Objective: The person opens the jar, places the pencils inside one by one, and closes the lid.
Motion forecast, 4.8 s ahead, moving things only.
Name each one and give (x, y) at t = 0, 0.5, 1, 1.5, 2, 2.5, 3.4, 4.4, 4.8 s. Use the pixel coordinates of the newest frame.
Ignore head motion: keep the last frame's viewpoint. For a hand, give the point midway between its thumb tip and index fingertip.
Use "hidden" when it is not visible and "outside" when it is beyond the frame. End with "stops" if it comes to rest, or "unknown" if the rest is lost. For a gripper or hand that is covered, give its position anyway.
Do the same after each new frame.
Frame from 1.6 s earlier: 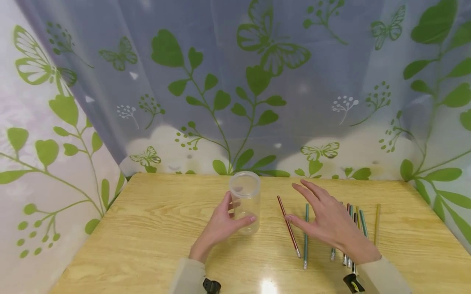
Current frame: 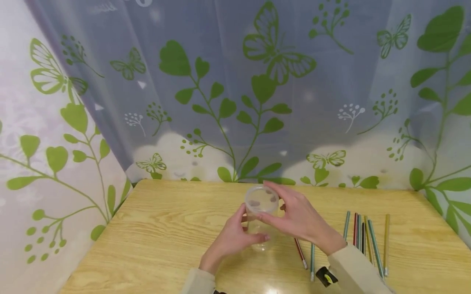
left hand: (263, 214) (266, 220) (268, 222) (268, 221) (268, 222) (268, 223) (268, 223) (266, 215) (260, 214)

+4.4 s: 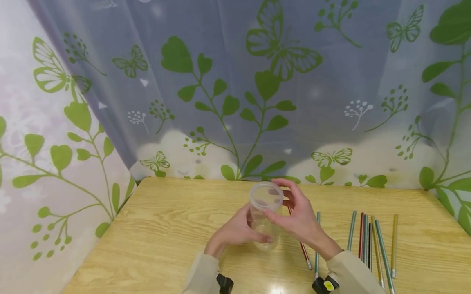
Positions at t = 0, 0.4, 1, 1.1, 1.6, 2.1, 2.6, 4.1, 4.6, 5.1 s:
clear plastic jar: (265, 223) (264, 223) (263, 223) (264, 222) (263, 223) (263, 223) (257, 219) (254, 213) (251, 210) (247, 207)
round translucent jar lid: (266, 195) (265, 196) (263, 196) (264, 196) (264, 197) (264, 197) (256, 194) (272, 194) (282, 196) (288, 209)
left hand: (270, 215) (264, 214) (263, 213) (264, 213) (264, 213) (263, 214) (257, 213) (254, 200) (252, 199) (248, 195)
right hand: (268, 194) (267, 193) (265, 193) (266, 192) (267, 193) (269, 194) (260, 195) (274, 199) (284, 203) (290, 217)

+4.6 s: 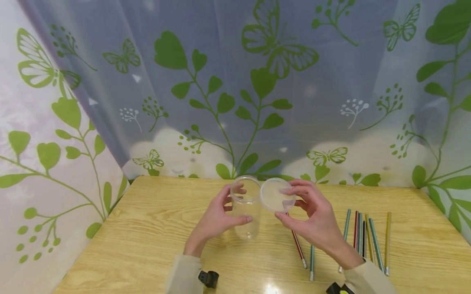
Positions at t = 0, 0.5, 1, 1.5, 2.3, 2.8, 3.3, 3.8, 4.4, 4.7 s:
round translucent jar lid: (277, 195) (284, 209) (283, 231) (272, 258) (273, 265) stops
right hand: (280, 203) (286, 216) (285, 235) (274, 257) (272, 259) (300, 235) (332, 219) (367, 210) (380, 216) (379, 216)

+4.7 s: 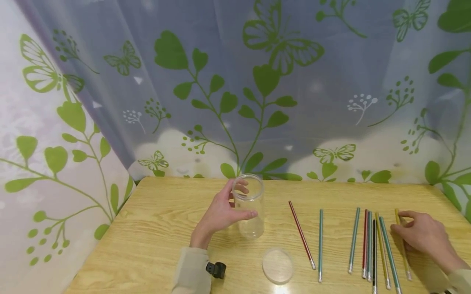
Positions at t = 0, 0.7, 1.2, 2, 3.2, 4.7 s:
yellow pencil: (403, 243) (403, 241) (396, 229) (375, 200) (357, 173) (292, 160)
right hand: (390, 215) (391, 211) (388, 199) (379, 178) (375, 156) (311, 141)

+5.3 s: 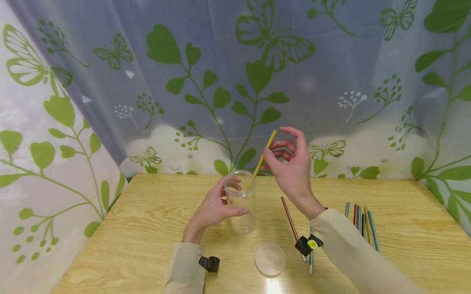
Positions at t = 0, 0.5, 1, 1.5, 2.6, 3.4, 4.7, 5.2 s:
yellow pencil: (260, 163) (249, 181) (245, 200) (242, 200) stops
right hand: (269, 141) (249, 157) (244, 176) (242, 180) (265, 180) (297, 194) (307, 212) (309, 212)

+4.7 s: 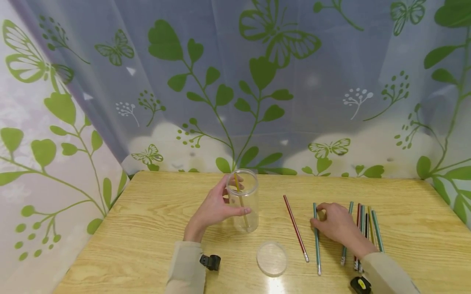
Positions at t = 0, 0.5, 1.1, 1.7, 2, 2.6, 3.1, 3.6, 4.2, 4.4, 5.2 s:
teal pencil: (317, 238) (322, 239) (323, 231) (323, 209) (321, 198) (305, 172) (294, 155) (283, 142) (262, 148) (258, 153) (251, 175)
right hand: (310, 211) (312, 212) (315, 199) (321, 176) (322, 167) (308, 144) (302, 130) (294, 120) (269, 125) (263, 130) (248, 154)

